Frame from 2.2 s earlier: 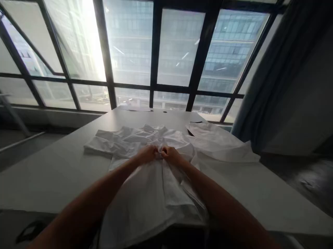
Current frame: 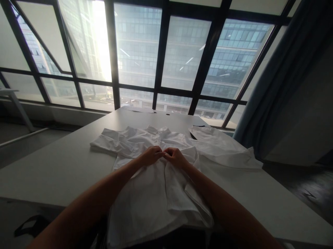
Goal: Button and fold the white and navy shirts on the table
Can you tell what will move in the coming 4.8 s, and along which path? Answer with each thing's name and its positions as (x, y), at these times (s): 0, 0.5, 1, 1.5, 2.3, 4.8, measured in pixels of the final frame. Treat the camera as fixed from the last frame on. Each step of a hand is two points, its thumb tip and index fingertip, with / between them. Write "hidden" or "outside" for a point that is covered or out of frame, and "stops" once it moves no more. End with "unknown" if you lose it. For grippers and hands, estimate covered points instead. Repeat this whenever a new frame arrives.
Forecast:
right hand: (162, 154)/(163, 156) (162, 156)/(163, 158) (162, 158)/(163, 159) (163, 153)/(164, 157) (175, 148)/(173, 147) unknown

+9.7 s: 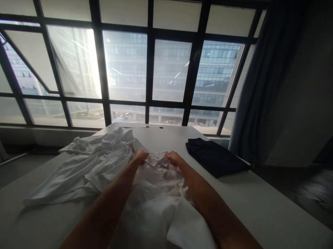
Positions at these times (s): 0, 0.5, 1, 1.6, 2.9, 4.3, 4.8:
left hand: (152, 154)/(148, 157) (143, 155)/(142, 153) (143, 150)/(146, 148) (148, 151)/(144, 154) (156, 169)/(157, 168) (159, 168)/(158, 173) (159, 168)/(157, 174)
right hand: (164, 154)/(167, 159) (167, 154)/(168, 154) (165, 152)/(167, 150) (169, 147)/(168, 146) (159, 169)/(160, 171) (160, 171)/(160, 172) (161, 173)/(162, 176)

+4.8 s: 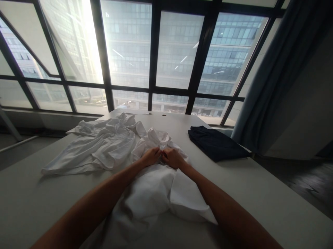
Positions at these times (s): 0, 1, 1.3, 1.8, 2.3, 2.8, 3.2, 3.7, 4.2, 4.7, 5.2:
left hand: (161, 151)/(159, 156) (157, 155)/(161, 154) (157, 156)/(161, 154) (158, 154)/(160, 155) (158, 158)/(161, 156) (158, 156)/(160, 156) (161, 153)/(162, 155) (160, 153)/(159, 154) (162, 154)/(161, 155) (162, 156)/(161, 151) (152, 141)/(152, 141)
right hand: (163, 155)/(164, 158) (164, 155)/(162, 155) (163, 155)/(161, 154) (164, 155)/(163, 156) (165, 155)/(161, 156) (163, 157)/(161, 158) (164, 155)/(162, 156) (163, 154)/(163, 156) (164, 154)/(161, 155) (168, 150)/(166, 151) (165, 169)/(164, 172)

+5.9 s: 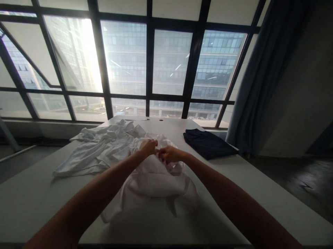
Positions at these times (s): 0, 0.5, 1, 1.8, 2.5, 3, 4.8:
pinkish-white button-up shirt: (156, 178) (155, 178) (157, 175) (157, 178) (158, 178) (158, 179) (162, 171)
left hand: (157, 148)/(157, 145) (149, 162)/(147, 164) (155, 156)/(156, 156) (158, 157)/(158, 157) (158, 154)/(158, 157) (158, 154)/(156, 158) (134, 143)/(138, 141)
right hand: (161, 158)/(159, 161) (163, 159)/(162, 155) (159, 158)/(160, 158) (161, 156)/(160, 157) (160, 156)/(159, 157) (160, 157)/(160, 158) (187, 141)/(184, 138)

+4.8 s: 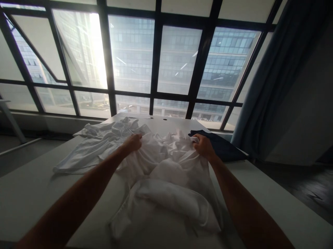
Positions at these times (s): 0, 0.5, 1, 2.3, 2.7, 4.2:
pinkish-white button-up shirt: (166, 174) (118, 131) (125, 146) (127, 136) stops
navy shirt: (221, 146) (221, 146) (221, 146) (164, 159) (172, 182) (167, 186)
left hand: (138, 142)/(141, 140) (102, 83)/(98, 78) (133, 144)/(127, 139) unknown
right hand: (193, 143)/(190, 140) (151, 111)/(157, 105) (165, 145)/(169, 140) (178, 150)/(181, 155) (188, 152)/(189, 146) (176, 145)/(175, 142)

